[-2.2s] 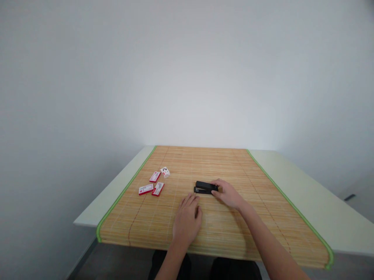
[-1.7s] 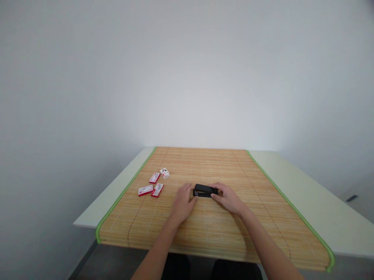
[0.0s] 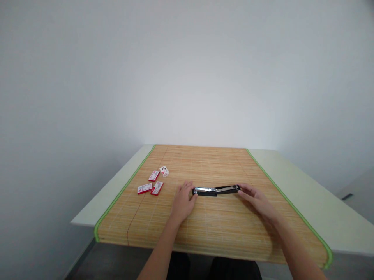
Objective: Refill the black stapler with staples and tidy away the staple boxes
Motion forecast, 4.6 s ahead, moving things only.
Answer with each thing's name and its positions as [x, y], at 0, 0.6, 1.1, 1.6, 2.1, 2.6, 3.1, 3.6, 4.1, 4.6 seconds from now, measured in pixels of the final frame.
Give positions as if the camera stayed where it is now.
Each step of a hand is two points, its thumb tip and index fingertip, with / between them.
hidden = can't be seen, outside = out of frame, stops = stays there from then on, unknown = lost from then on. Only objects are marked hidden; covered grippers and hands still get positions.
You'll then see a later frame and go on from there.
red and white staple box: [157, 188] [157, 188] [157, 188] [161, 189] [197, 209] [207, 210] [206, 210] [208, 210] stops
left hand: [195, 195]/[197, 187] [195, 195]/[197, 187] [165, 196]/[160, 189] [160, 194]/[156, 191] [191, 215]/[190, 206] [202, 217]/[199, 206] [203, 217]/[201, 206] [204, 218]/[202, 206] [200, 218]/[199, 208] [194, 217]/[192, 207]
right hand: [241, 192]/[236, 186] [238, 194]/[236, 185] [238, 196]/[237, 183] [238, 196]/[237, 183] [237, 196]/[237, 183] [237, 215]/[232, 203] [219, 217]/[213, 212] [218, 217]/[213, 210] [218, 218]/[214, 213] [226, 213]/[222, 210]

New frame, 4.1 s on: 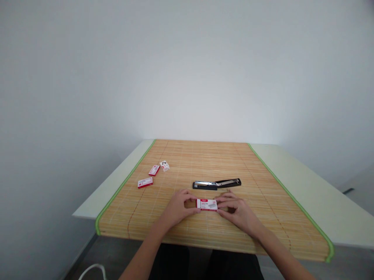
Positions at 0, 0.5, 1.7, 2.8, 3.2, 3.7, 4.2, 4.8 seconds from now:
black stapler: [213, 185] [213, 185] [213, 185] [213, 185] [213, 185] [213, 185] [201, 183] [204, 184]
red and white staple box: [208, 205] [211, 205] [195, 204] [208, 205] [210, 204] [214, 203] stops
strip of silver staples: hidden hidden hidden [218, 201] [214, 197] [199, 182] stops
left hand: [200, 211]/[199, 201] [194, 211]/[193, 201] [194, 212]/[192, 202] [195, 211]/[192, 201] [199, 211]/[195, 201] [197, 190]/[195, 180] stops
right hand: [219, 211]/[215, 206] [226, 206]/[223, 204] [200, 207]/[202, 207] [220, 204]/[214, 200] [217, 198]/[214, 197] [202, 182]/[203, 182] [202, 183]/[201, 184] [207, 189]/[206, 186]

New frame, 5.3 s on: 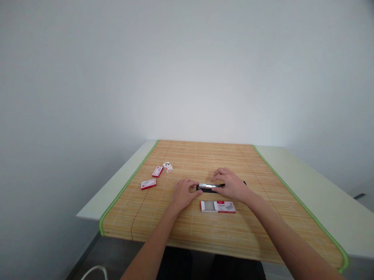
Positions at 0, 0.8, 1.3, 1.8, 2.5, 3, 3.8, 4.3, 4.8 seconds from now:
black stapler: [210, 188] [214, 188] [207, 185] [210, 186] [219, 186] stops
red and white staple box: [219, 207] [219, 207] [219, 207] [219, 207] [219, 207] [217, 207] [214, 209] [213, 209] [204, 202]
left hand: [203, 192]/[200, 185] [202, 192]/[200, 185] [202, 192]/[200, 186] [202, 192]/[200, 185] [202, 199]/[199, 197] [202, 204]/[201, 202] [205, 215]/[204, 205] [205, 216]/[204, 206] [204, 213]/[197, 203]
right hand: [215, 188]/[213, 182] [230, 181]/[226, 174] [206, 187]/[204, 183] [219, 191]/[215, 184] [224, 195]/[227, 195] [224, 200]/[231, 196] [226, 216]/[228, 216] [222, 214]/[227, 214] [220, 195]/[222, 182]

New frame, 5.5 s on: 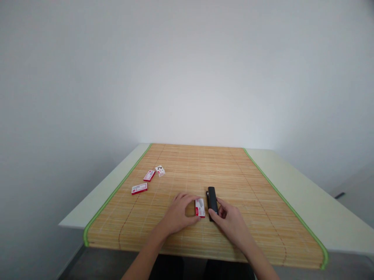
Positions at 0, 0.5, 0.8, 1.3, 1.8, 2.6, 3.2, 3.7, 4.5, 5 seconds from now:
red and white staple box: [200, 208] [206, 212] [205, 212] [208, 224] stops
red and white staple box: [140, 188] [140, 188] [140, 188] [141, 187] [156, 193] [206, 212] [209, 220] stops
red and white staple box: [150, 175] [150, 175] [150, 175] [150, 175] [150, 175] [150, 175] [150, 175] [151, 176] [202, 206] [203, 208]
left hand: [199, 219]/[202, 199] [203, 223]/[207, 203] [206, 227]/[205, 199] [154, 191]/[143, 186] unknown
right hand: [211, 210]/[212, 202] [212, 212]/[212, 211] [219, 206]/[217, 197] [228, 201]/[226, 196] [228, 203]/[225, 197] [222, 208]/[219, 204] [222, 210]/[219, 214] [222, 208]/[218, 211] [223, 208]/[219, 210] [220, 211]/[218, 211]

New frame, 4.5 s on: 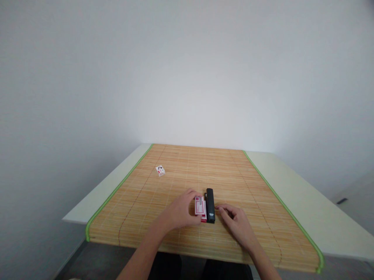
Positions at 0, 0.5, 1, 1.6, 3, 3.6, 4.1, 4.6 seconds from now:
small white patterned box: [160, 170] [160, 170] [160, 170] [160, 170] [173, 178] [197, 190] hidden hidden
left hand: [200, 219]/[205, 199] [202, 222]/[208, 200] [206, 225]/[207, 200] [205, 226]/[206, 201] [176, 183]/[174, 173] [196, 184]/[198, 179] unknown
right hand: [220, 208]/[216, 210] [217, 212]/[215, 211] [216, 213]/[215, 214] [216, 213]/[215, 214] [218, 210]/[219, 218] [208, 227]/[220, 222] [206, 225]/[217, 223] [209, 226]/[216, 209]

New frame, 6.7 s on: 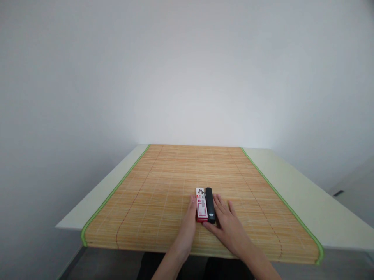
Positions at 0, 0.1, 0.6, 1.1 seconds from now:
black stapler: [210, 205] [210, 205] [251, 202] [259, 200]
red and white staple box: [202, 222] [203, 222] [246, 218] [254, 216]
red and white staple box: [202, 219] [203, 220] [246, 216] [254, 214]
red and white staple box: [202, 208] [203, 209] [245, 206] [253, 204]
small white patterned box: [200, 192] [201, 192] [236, 191] [244, 190]
left hand: [195, 198]/[201, 192] [196, 198]/[204, 192] [235, 195]/[244, 190] [242, 194]/[251, 190]
right hand: [206, 223]/[209, 198] [207, 223]/[210, 198] [250, 221]/[246, 198] [259, 220]/[254, 197]

